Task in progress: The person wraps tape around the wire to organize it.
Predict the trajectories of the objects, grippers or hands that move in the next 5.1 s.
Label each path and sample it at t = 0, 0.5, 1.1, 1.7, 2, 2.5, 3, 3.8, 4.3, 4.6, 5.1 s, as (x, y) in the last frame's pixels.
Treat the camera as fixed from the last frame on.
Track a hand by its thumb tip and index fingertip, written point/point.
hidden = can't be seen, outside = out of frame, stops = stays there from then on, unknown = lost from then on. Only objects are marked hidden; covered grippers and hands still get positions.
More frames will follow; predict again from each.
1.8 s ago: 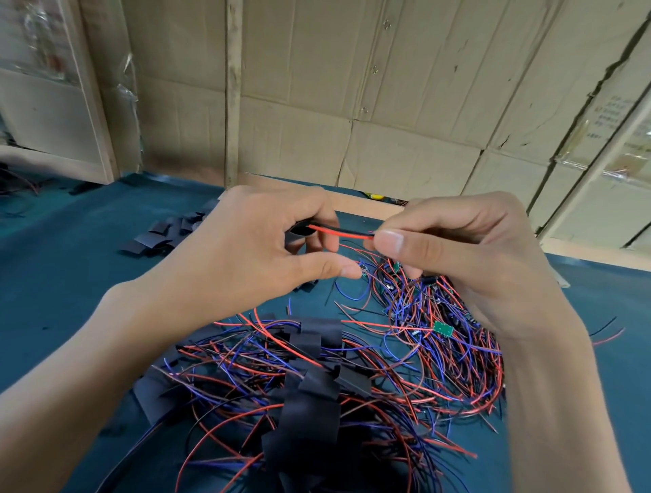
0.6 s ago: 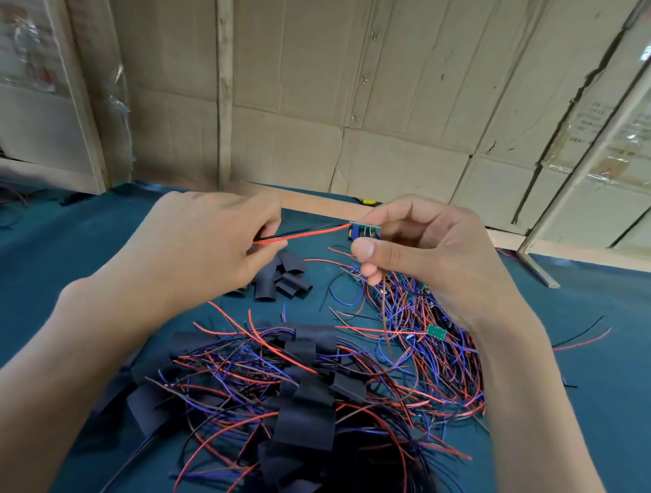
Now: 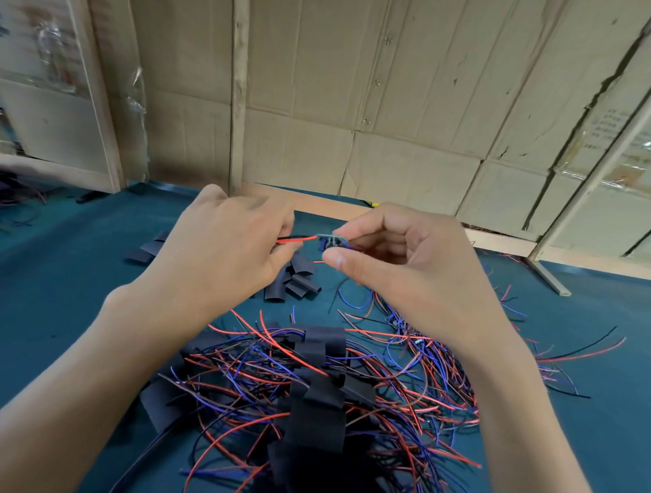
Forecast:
small circuit board with wires: (332, 242) (316, 243) (309, 272) (363, 344) hidden hidden hidden hidden hidden hidden hidden
black heat-shrink sleeve: (290, 242) (311, 242) hidden hidden hidden (305, 360) stops
small circuit board with wires: hidden hidden hidden hidden hidden hidden (438, 340) (455, 218) (490, 166) (452, 206) (471, 240)
black heat-shrink sleeve: hidden hidden hidden hidden hidden hidden (218, 250) (320, 258) (367, 315) (329, 253) (299, 227)
left hand: (299, 237)/(275, 233) (306, 264)/(322, 210) (295, 265)/(319, 213) (377, 362)/(373, 320) (377, 377)/(386, 275) (188, 313)/(163, 286) (219, 277)/(230, 241) (328, 288)/(338, 225) (366, 346)/(385, 301) (337, 283)/(345, 238) (303, 250)/(324, 206)
right hand: (330, 259)/(338, 247) (320, 247)/(314, 249) (309, 265)/(307, 278) (363, 349)/(357, 361) (353, 340)/(338, 337) (474, 325)/(466, 316) (431, 355)/(434, 340) (449, 235)/(450, 224) (471, 175)/(463, 181) (442, 227)/(449, 209) (474, 264)/(459, 238)

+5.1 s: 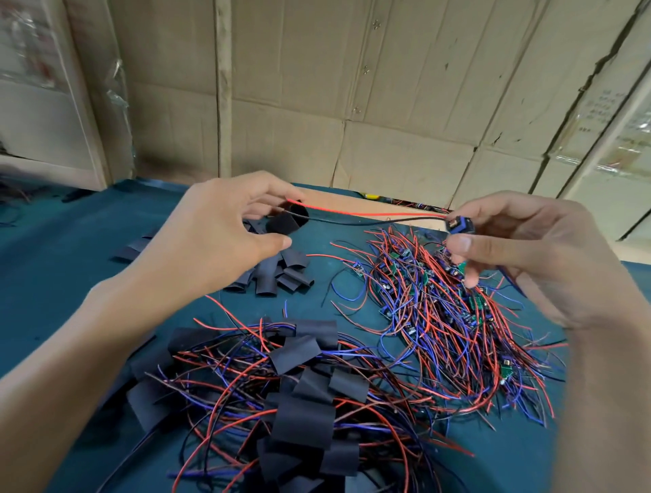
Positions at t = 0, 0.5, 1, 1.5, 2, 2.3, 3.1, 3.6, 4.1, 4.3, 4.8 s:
small circuit board with wires: (460, 226) (468, 236) (415, 229) (363, 227) (334, 226) (337, 232) hidden hidden hidden hidden hidden
black heat-shrink sleeve: (288, 219) (288, 215) (294, 234) (310, 230) (302, 231) (312, 234) (298, 361) stops
small circuit board with wires: hidden hidden hidden hidden hidden hidden hidden (430, 279) (447, 249) (469, 200) (454, 143)
black heat-shrink sleeve: hidden hidden hidden hidden hidden hidden hidden (211, 267) (211, 267) (211, 269) (327, 243)
left hand: (290, 242)/(310, 195) (287, 239)/(304, 194) (280, 254)/(316, 215) (308, 256)/(337, 201) (296, 250)/(338, 206) (309, 258)/(345, 210) (328, 378)/(345, 294) (214, 283)/(217, 255) (212, 290)/(203, 266) (214, 287)/(211, 252) (346, 278)/(352, 208)
right hand: (462, 250)/(448, 224) (471, 262)/(455, 237) (418, 254)/(413, 228) (358, 245)/(357, 218) (349, 238)/(342, 234) (347, 247)/(347, 232) (422, 269)/(420, 257) (425, 288)/(427, 273) (447, 246)/(445, 261) (478, 213)/(462, 214) (456, 171)/(435, 168)

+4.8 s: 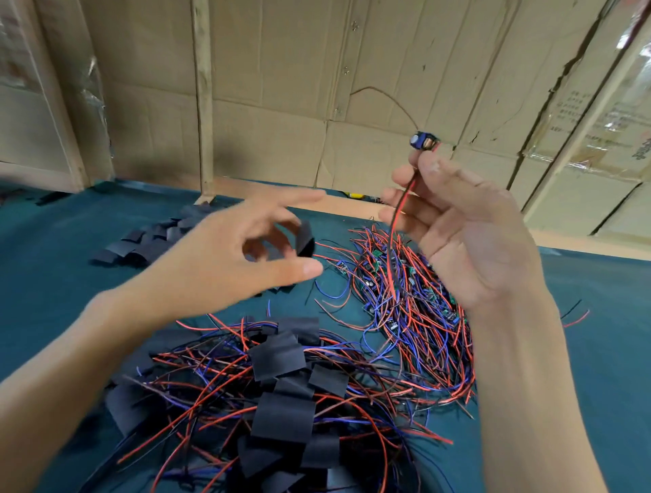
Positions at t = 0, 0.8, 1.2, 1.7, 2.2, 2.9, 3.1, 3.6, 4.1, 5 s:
small circuit board with wires: (423, 141) (438, 106) (406, 119) (384, 136) (350, 236) (321, 241) (308, 249) (297, 264) (291, 261) hidden
black heat-shrink sleeve: (303, 240) (311, 271) (314, 272) (318, 278) (294, 266) (295, 259) (300, 263) (287, 262) (286, 265) (282, 371)
left hand: (322, 274)/(328, 206) (340, 274)/(320, 282) (342, 287)/(336, 239) (351, 290)/(342, 223) (331, 273)/(305, 244) (316, 261)/(312, 173) (312, 267)/(321, 191) (315, 270)/(286, 253) (327, 278)/(281, 260) (216, 289)/(206, 271)
right hand: (425, 169)/(407, 166) (408, 156)/(419, 141) (381, 169)/(395, 150) (365, 184)/(382, 167) (322, 263)/(319, 246) (329, 249)/(329, 238) (314, 249)/(316, 242) (314, 275)/(307, 258) (295, 263)/(300, 260) (432, 307)/(422, 296)

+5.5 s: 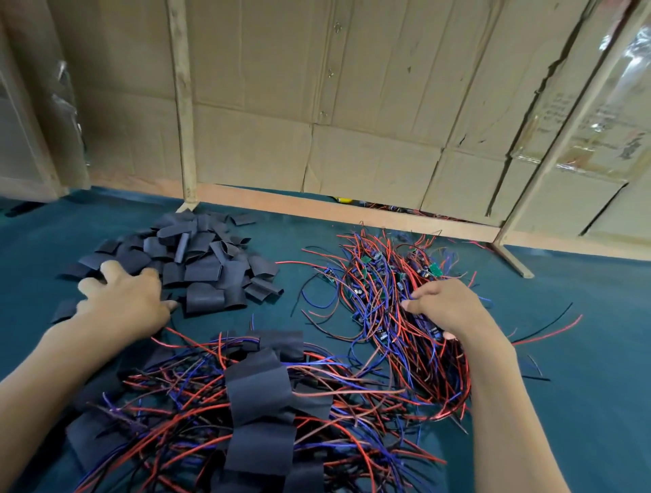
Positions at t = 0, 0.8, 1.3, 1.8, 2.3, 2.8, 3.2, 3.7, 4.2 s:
small circuit board with wires: hidden (439, 297) (460, 205) (371, 328) (398, 324) (400, 336) (413, 331) (404, 331) (402, 327)
black heat-shrink sleeve: hidden (276, 286) (130, 320) (162, 321) (193, 322) (229, 327) (245, 328) (256, 333) (255, 334)
left hand: (173, 296)/(144, 288) (295, 304)/(302, 274) (138, 315)/(155, 294) (177, 333)/(209, 294) (189, 342)/(205, 337) (219, 368)/(232, 299) (233, 367)/(245, 316) (242, 377)/(255, 324) (241, 377)/(253, 318)
right hand: (402, 304)/(414, 307) (444, 301)/(436, 293) (454, 215)/(456, 201) (377, 323)/(371, 330) (411, 313)/(391, 325) (411, 310)/(390, 340) (431, 307)/(408, 351) (419, 309)/(395, 345) (416, 311)/(395, 334)

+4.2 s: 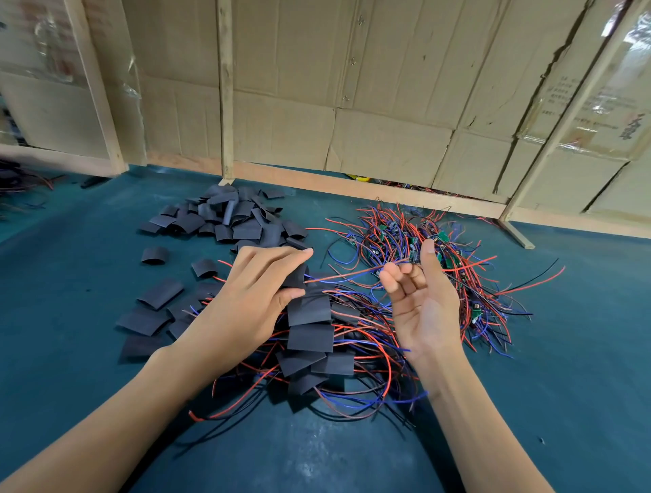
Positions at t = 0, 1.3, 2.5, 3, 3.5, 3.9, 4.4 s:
small circuit board with wires: (413, 259) (390, 255) (332, 289) hidden hidden hidden hidden
black heat-shrink sleeve: (295, 275) (295, 271) (323, 288) (329, 297) (333, 287) stops
small circuit board with wires: hidden hidden hidden hidden hidden (437, 256) (492, 183)
black heat-shrink sleeve: (155, 255) (155, 255) (155, 255) (155, 255) (162, 258) (168, 259) (166, 252)
left hand: (297, 287)/(302, 250) (295, 280)/(298, 246) (320, 288)/(322, 256) (324, 314)/(332, 266) (269, 215)/(257, 192) (187, 253)/(187, 250) (167, 256)/(167, 237)
right hand: (424, 245)/(408, 266) (398, 257)/(385, 261) (336, 293)/(341, 296) (432, 247)/(427, 264) (483, 234)/(490, 225) (428, 258)/(434, 250) (485, 191)/(486, 183)

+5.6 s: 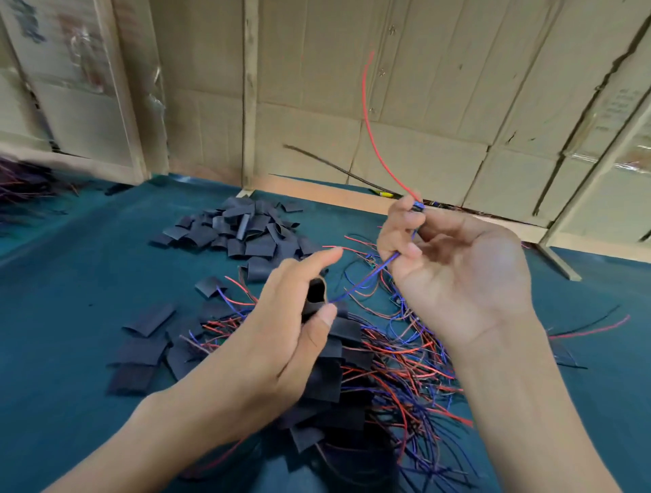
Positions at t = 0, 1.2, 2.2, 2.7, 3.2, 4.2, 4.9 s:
small circuit board with wires: (417, 207) (390, 211) (301, 283) (304, 289) (326, 341) hidden hidden
black heat-shrink sleeve: (315, 293) (319, 305) (293, 285) (300, 290) (334, 348) (310, 329) (310, 329)
small circuit board with wires: hidden hidden hidden hidden hidden (452, 298) (486, 287)
left hand: (330, 321)/(340, 258) (337, 319)/(344, 251) (309, 302)/(312, 244) (303, 305)/(311, 237) (324, 340)/(336, 284) (195, 294)/(192, 275) (213, 298)/(230, 284)
right hand: (408, 222)/(399, 194) (395, 224)/(383, 193) (311, 305)/(305, 266) (310, 289)/(311, 286) (377, 334)/(360, 334) (444, 302)/(453, 302) (486, 277)/(485, 260)

